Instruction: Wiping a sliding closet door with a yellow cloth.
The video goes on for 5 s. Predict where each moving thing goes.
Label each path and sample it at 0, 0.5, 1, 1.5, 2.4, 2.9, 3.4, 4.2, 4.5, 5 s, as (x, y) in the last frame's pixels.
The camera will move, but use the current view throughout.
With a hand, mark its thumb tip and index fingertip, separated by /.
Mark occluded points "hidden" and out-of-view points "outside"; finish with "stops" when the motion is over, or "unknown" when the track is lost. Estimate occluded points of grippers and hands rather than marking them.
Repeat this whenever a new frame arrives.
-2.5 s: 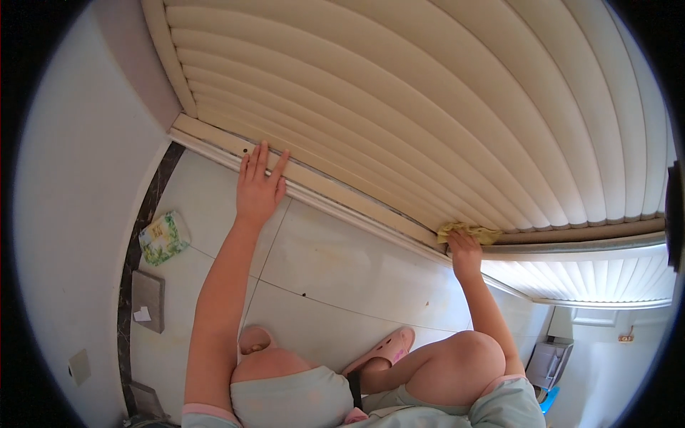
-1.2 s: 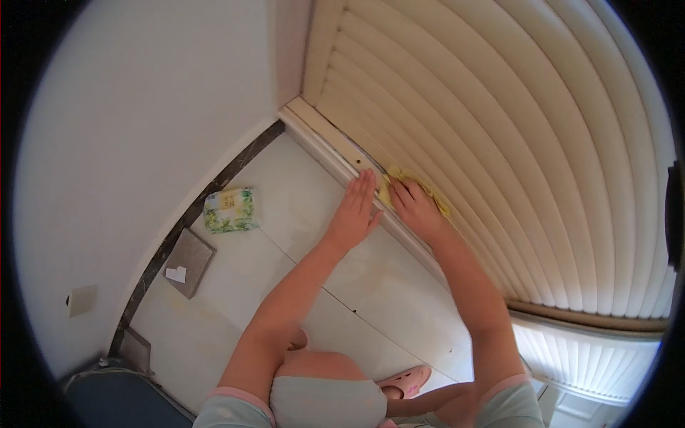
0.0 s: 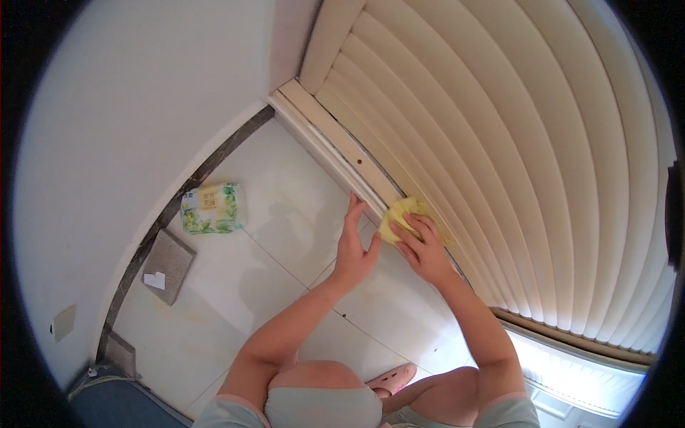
yellow cloth: (408, 218) (412, 221) (465, 297) (460, 290) (463, 298) (406, 222) (326, 123) (451, 292) hidden hidden
left hand: (375, 233)/(363, 203) (367, 257)/(362, 223) (365, 292)/(374, 261) (348, 296)/(360, 267) (323, 297)/(330, 268) (313, 267)/(309, 240) (312, 256)/(297, 228) (294, 254)/(280, 226) (443, 328)/(446, 303) unknown
right hand: (398, 240)/(392, 220) (399, 247)/(394, 223) (448, 306)/(455, 290) (444, 296)/(448, 282) (450, 311)/(452, 300) (394, 244)/(385, 228) (295, 128)/(288, 106) (450, 302)/(453, 292) unknown

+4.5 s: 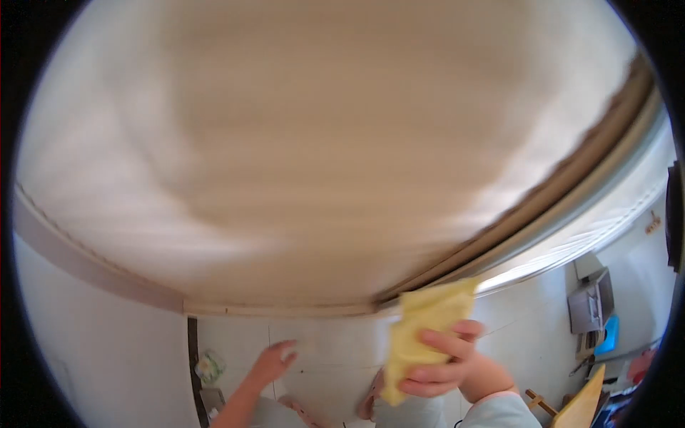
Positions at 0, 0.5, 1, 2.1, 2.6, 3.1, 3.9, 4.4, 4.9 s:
yellow cloth: (427, 332) (658, 133) hidden hidden hidden hidden hidden hidden hidden
left hand: (299, 355)/(296, 342) (638, 244)/(633, 162) unknown

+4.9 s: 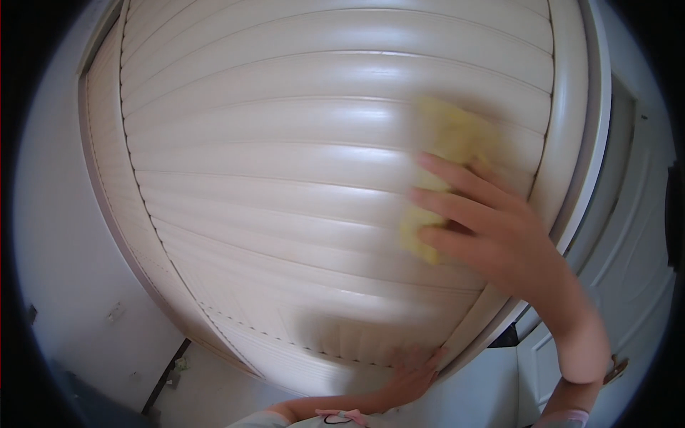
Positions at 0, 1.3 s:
yellow cloth: (444, 177) (458, 137)
right hand: (447, 240)/(447, 235) (485, 199)/(459, 196)

